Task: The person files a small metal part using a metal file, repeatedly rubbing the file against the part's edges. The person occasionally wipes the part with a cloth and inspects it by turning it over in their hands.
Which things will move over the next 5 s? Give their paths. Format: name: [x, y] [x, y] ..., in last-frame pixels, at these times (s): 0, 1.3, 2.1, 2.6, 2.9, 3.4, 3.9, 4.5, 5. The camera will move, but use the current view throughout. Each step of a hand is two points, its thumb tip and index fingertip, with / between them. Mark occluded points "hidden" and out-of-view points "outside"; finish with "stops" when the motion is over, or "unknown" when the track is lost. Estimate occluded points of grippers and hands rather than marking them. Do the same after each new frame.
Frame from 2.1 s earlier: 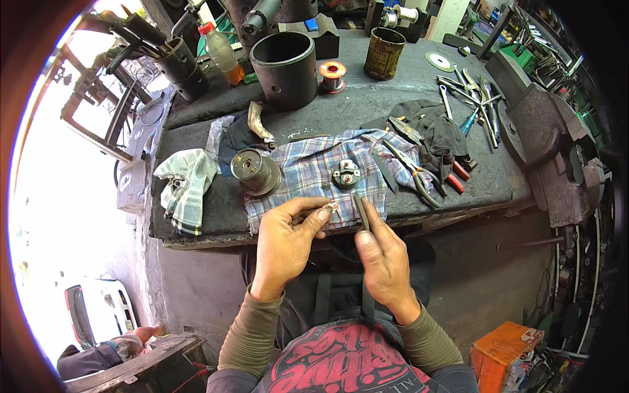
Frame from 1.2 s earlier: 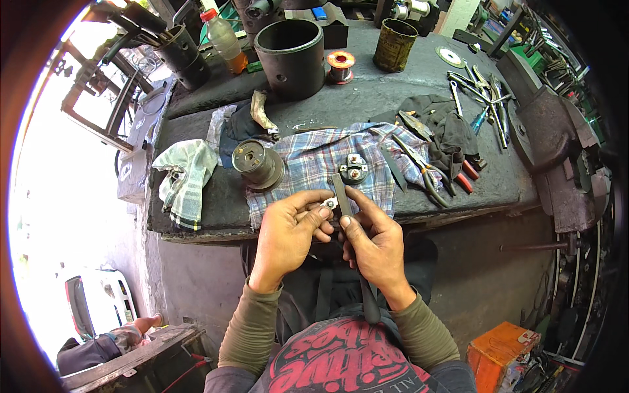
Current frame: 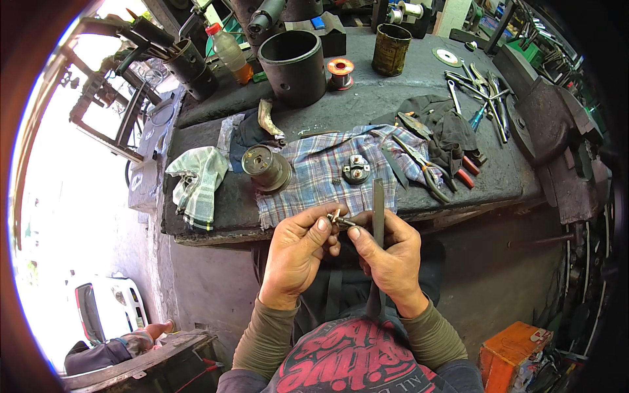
flat metal file: [378, 231] [365, 221] [354, 214] [358, 214] [350, 212] [344, 203] [358, 226] [354, 206] [362, 224]
small metal contact part with stem: [337, 219] [339, 212] [340, 207] [341, 207] [338, 208] [336, 207] [342, 207] stops
left hand: [324, 219]/[343, 206] [336, 219]/[340, 205] [342, 216]/[342, 198] [340, 210]/[346, 201] [336, 209]/[345, 203] [337, 208]/[347, 208] [340, 209]/[349, 210] stops
right hand: [349, 232]/[350, 222] [366, 231]/[360, 203] [355, 221]/[350, 196] [359, 222]/[356, 196] [350, 223]/[349, 193] [347, 214]/[344, 186] [362, 234]/[357, 207] [357, 216]/[354, 191] [364, 229]/[359, 202]

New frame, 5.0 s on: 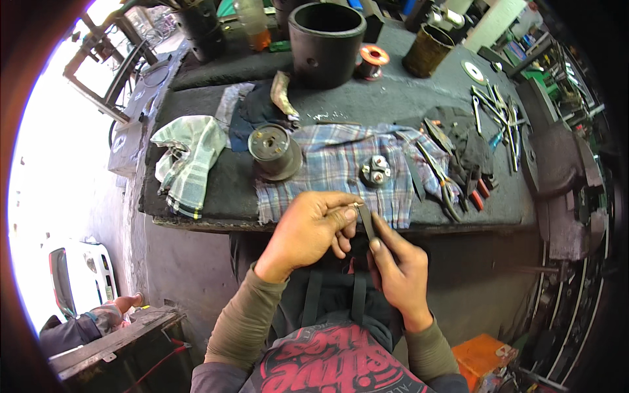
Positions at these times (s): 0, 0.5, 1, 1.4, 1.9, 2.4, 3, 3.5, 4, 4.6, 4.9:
flat metal file: [370, 230] [359, 203] [368, 234] [364, 220] [358, 214] [373, 229] [368, 228] [357, 201] [368, 235] [359, 214] [356, 199]
right hand: [371, 236]/[369, 206] [363, 216]/[362, 184] [369, 244]/[369, 214] [368, 232]/[368, 202] [361, 226]/[361, 197] [374, 241]/[377, 209] [369, 240]/[372, 210] [363, 221]/[365, 190] [369, 244]/[371, 214] [366, 225]/[367, 197] [364, 216]/[366, 187]

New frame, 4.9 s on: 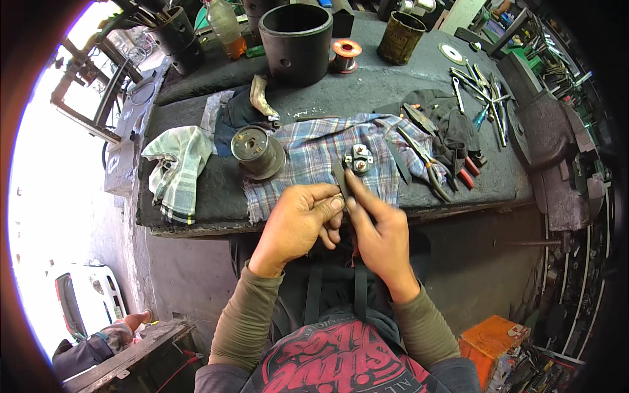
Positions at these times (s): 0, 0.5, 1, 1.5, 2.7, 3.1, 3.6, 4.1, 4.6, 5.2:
flat metal file: [344, 191] [368, 243] [345, 188] [357, 223] [344, 188] [349, 205] [372, 237] [357, 215] [342, 185] [345, 191]
right hand: [354, 207]/[353, 178] [373, 256]/[372, 228] [352, 206]/[352, 177] [359, 232]/[358, 204] [350, 200]/[350, 169] [355, 218]/[355, 189] [374, 248]/[373, 219] [360, 226]/[358, 198] [351, 198]/[350, 170] [351, 203]/[351, 173]

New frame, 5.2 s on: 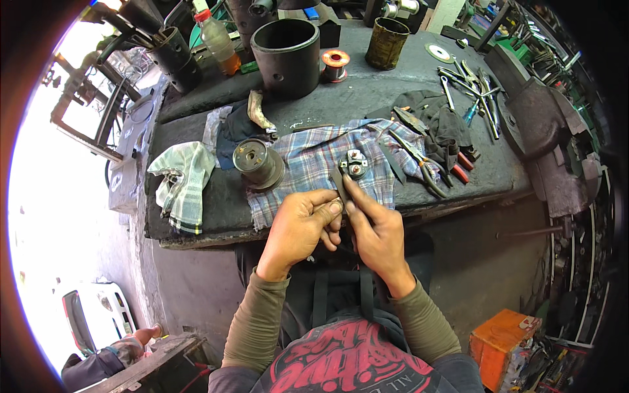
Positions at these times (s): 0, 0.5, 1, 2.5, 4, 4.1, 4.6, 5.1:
flat metal file: [343, 196] [348, 210] [371, 243] [346, 204] [351, 219] [339, 193] [342, 201] [341, 196]
left hand: [338, 202]/[348, 200] [338, 204]/[347, 204] [339, 204]/[347, 201] [338, 204]/[347, 208] [340, 208]/[347, 213] [338, 204]/[345, 210] [337, 203]/[346, 203] [338, 203]/[346, 208]
right hand: [349, 207]/[347, 179] [354, 222]/[353, 193] [374, 254]/[373, 227] [354, 217]/[351, 187] [358, 233]/[354, 206] [349, 210]/[345, 181] [350, 215]/[348, 186] [351, 216]/[349, 188]

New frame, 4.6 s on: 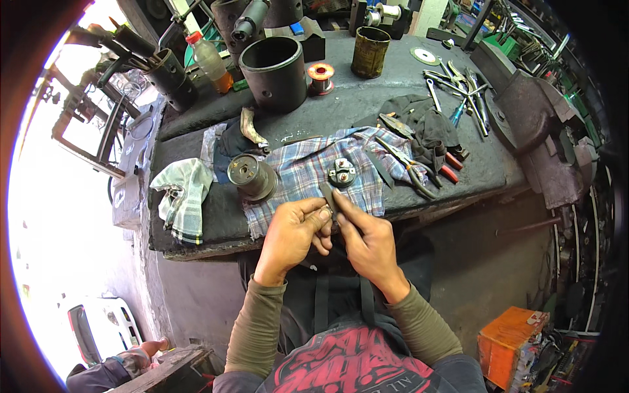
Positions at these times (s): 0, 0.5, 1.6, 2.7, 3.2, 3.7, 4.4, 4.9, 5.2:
flat metal file: [333, 207] [334, 202] [348, 223] [339, 208] [333, 201] [352, 233] [343, 218] [362, 228] [336, 200]
right hand: [341, 220]/[338, 193] [343, 221]/[339, 195] [349, 229]/[345, 205] [347, 220]/[342, 195] [344, 218]/[339, 190] [357, 243]/[353, 218] [347, 228]/[344, 201] [363, 241]/[361, 214] [343, 217]/[339, 190]

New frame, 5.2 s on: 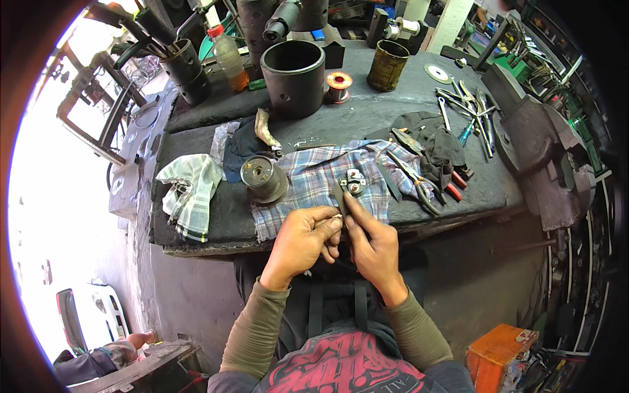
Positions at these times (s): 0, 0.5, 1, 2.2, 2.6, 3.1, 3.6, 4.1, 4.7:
flat metal file: [343, 209] [355, 244] [341, 217] [400, 149] [419, 165] stops
small metal contact part with stem: [336, 217] [341, 217] [333, 220] hidden hidden hidden [371, 261] [335, 260] [336, 198]
left hand: [339, 221]/[348, 219] [337, 220]/[346, 218] [338, 221]/[342, 231] [332, 218]/[327, 198] [326, 227]/[328, 210] [326, 211]/[325, 204] [366, 260]/[365, 249] [326, 261]/[330, 250] [265, 261]/[256, 259]
right hand: [350, 227]/[349, 200] [358, 255]/[359, 229] [348, 232]/[346, 206] [409, 160]/[398, 133] [424, 283]/[419, 276] [418, 275]/[421, 275] [385, 275]/[381, 249] [335, 265]/[329, 256] [337, 199]/[334, 195]

